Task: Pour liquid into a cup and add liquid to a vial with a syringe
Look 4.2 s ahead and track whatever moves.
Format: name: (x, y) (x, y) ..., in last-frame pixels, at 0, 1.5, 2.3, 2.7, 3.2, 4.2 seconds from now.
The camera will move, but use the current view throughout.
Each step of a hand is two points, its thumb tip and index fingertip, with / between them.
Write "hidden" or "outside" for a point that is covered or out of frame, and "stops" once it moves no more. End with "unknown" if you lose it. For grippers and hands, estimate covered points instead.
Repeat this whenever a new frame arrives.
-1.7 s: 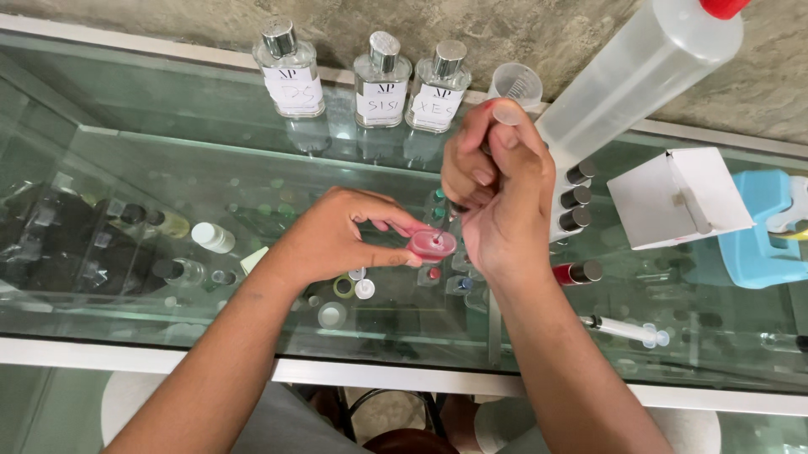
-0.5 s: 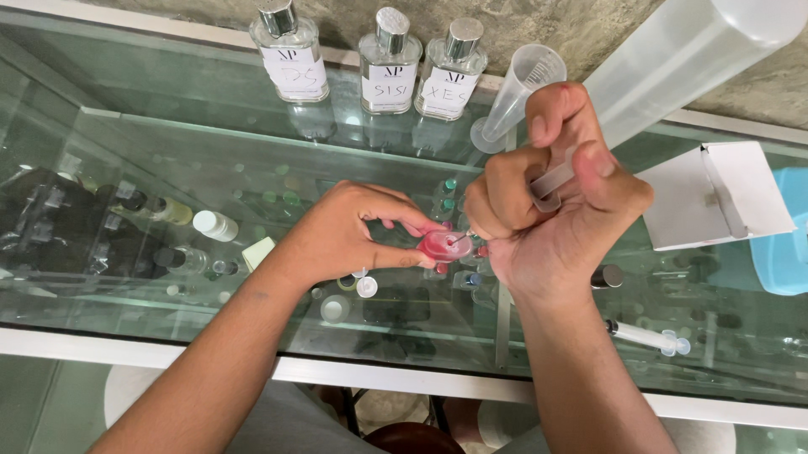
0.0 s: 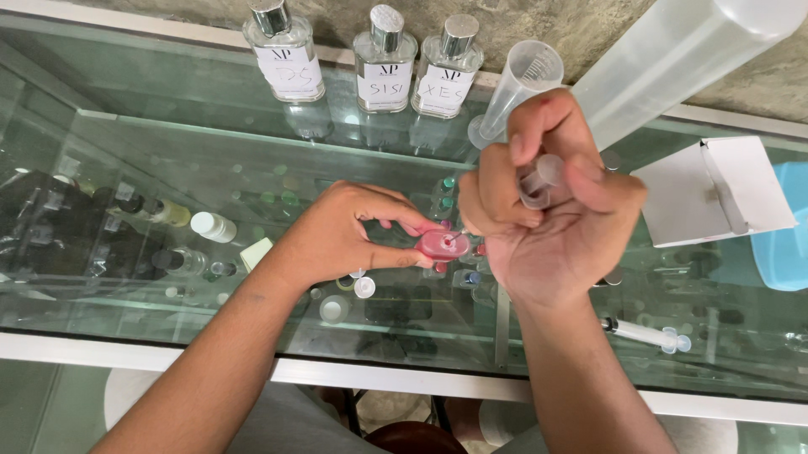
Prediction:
clear plastic syringe with needle: (528, 197) (532, 190) (551, 205) (541, 206) (545, 184) (537, 175)
right hand: (560, 167)/(524, 164) (601, 147)/(474, 108) (626, 165)/(540, 192) (573, 179)/(545, 174) (587, 181)/(540, 172) (596, 144)/(535, 122)

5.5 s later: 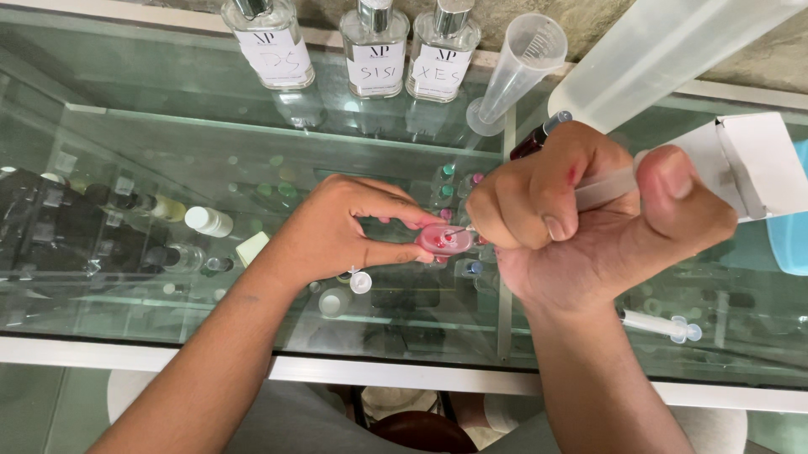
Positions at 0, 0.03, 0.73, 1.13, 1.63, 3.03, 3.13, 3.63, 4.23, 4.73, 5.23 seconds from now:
clear plastic syringe with needle: (568, 202) (568, 202) (546, 208) (554, 169) (526, 163) (569, 173) (574, 177) (605, 184) (588, 150) (547, 112) (550, 133)
left hand: (431, 256)/(446, 225) (431, 255)/(445, 225) (427, 259)/(423, 237) (426, 259)/(423, 229) (429, 258)/(427, 227) (435, 256)/(434, 233) (435, 255)/(434, 232) (435, 253)/(433, 230) (423, 258)/(424, 225) (423, 263)/(431, 227) (429, 262)/(432, 227)
right hand: (656, 167)/(562, 224) (648, 169)/(563, 221) (553, 173)/(550, 183) (601, 170)/(540, 155) (541, 143)/(523, 159) (665, 138)/(543, 190) (679, 149)/(551, 215) (744, 180)/(561, 236) (755, 88)/(584, 202) outside/(569, 112) (623, 41)/(587, 106)

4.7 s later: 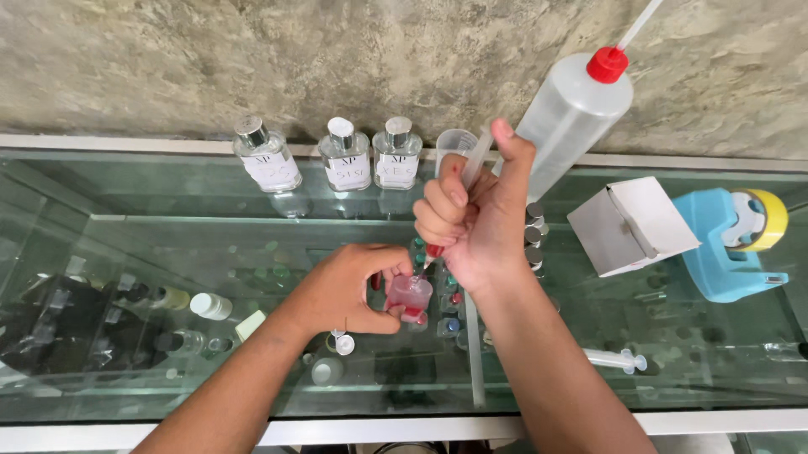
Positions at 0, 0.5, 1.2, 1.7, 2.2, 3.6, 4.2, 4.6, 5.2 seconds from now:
clear plastic syringe with needle: (457, 202) (471, 212) (463, 210) (456, 204) (456, 199) (489, 200) (501, 210) (490, 216) (481, 223)
right hand: (500, 124)/(471, 201) (505, 152)/(492, 192) (496, 170)/(474, 174) (471, 162)/(458, 166) (474, 157)/(453, 151) (541, 144)/(489, 219) (556, 149)/(513, 218) (523, 169)/(508, 210) (502, 184)/(495, 199)

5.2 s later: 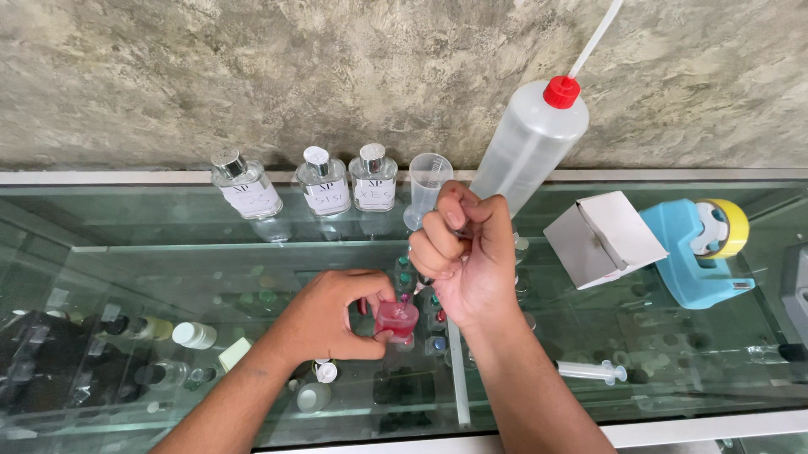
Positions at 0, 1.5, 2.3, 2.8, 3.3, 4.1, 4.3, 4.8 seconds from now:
clear plastic syringe with needle: (449, 246) (426, 232) (463, 242) (466, 239) (448, 232) (453, 240) stops
right hand: (467, 208)/(461, 223) (445, 193)/(416, 180) (518, 197)/(465, 263) (530, 188)/(473, 265) (513, 169)/(464, 253) (505, 183)/(480, 246) (503, 186)/(480, 246) (494, 192)/(481, 245)

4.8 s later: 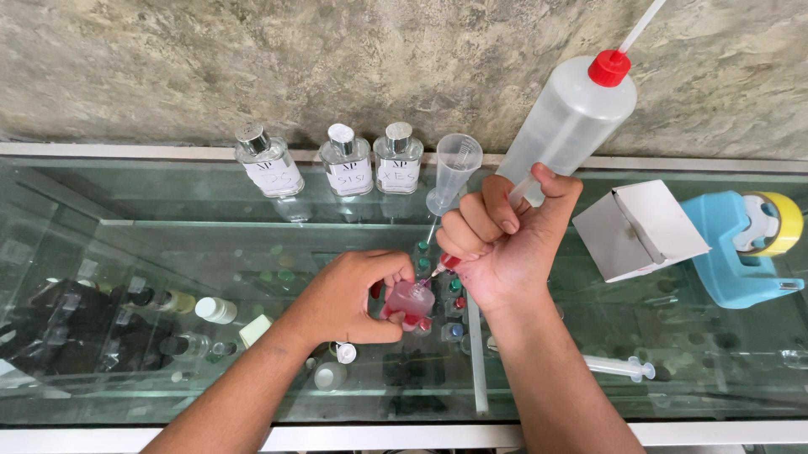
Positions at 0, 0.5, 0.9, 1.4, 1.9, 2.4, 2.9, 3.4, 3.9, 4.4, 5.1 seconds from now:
clear plastic syringe with needle: (484, 226) (482, 228) (482, 228) (481, 229) (479, 230) (466, 228) (450, 213) (455, 211) (471, 210) (488, 218) (479, 220)
right hand: (534, 173)/(514, 230) (528, 180)/(514, 229) (524, 183)/(514, 227) (521, 182)/(518, 220) (514, 189)/(514, 214) (516, 189)/(490, 196) (463, 181)/(444, 182) (473, 170)/(445, 166) (505, 170)/(466, 152) (540, 168)/(486, 218) (516, 174)/(483, 185)

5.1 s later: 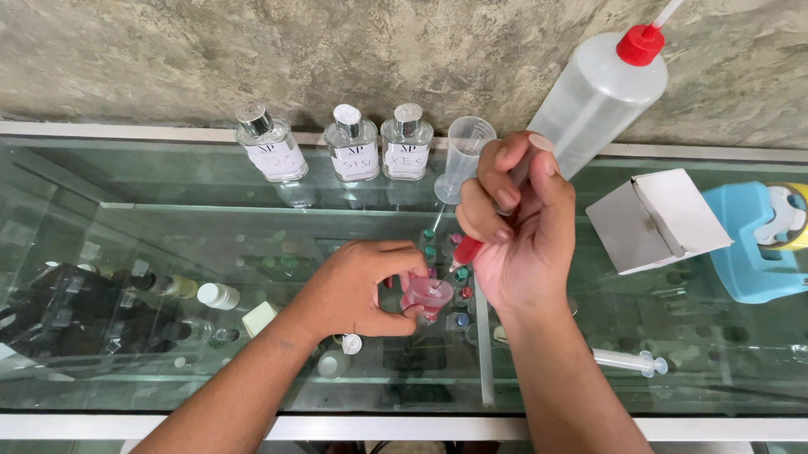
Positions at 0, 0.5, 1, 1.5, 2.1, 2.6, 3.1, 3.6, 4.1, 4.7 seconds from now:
clear plastic syringe with needle: (497, 208) (501, 212) (507, 215) (518, 222) (490, 220) (500, 215) (511, 221) (514, 221) (509, 228) (516, 238)
right hand: (540, 158)/(502, 170) (553, 164)/(503, 183) (576, 167)/(518, 210) (599, 178)/(526, 244) (576, 166)/(487, 230) (607, 155)/(501, 241) (602, 158)/(519, 249) (598, 165)/(528, 237) (568, 185)/(526, 224) (583, 205)/(531, 234)

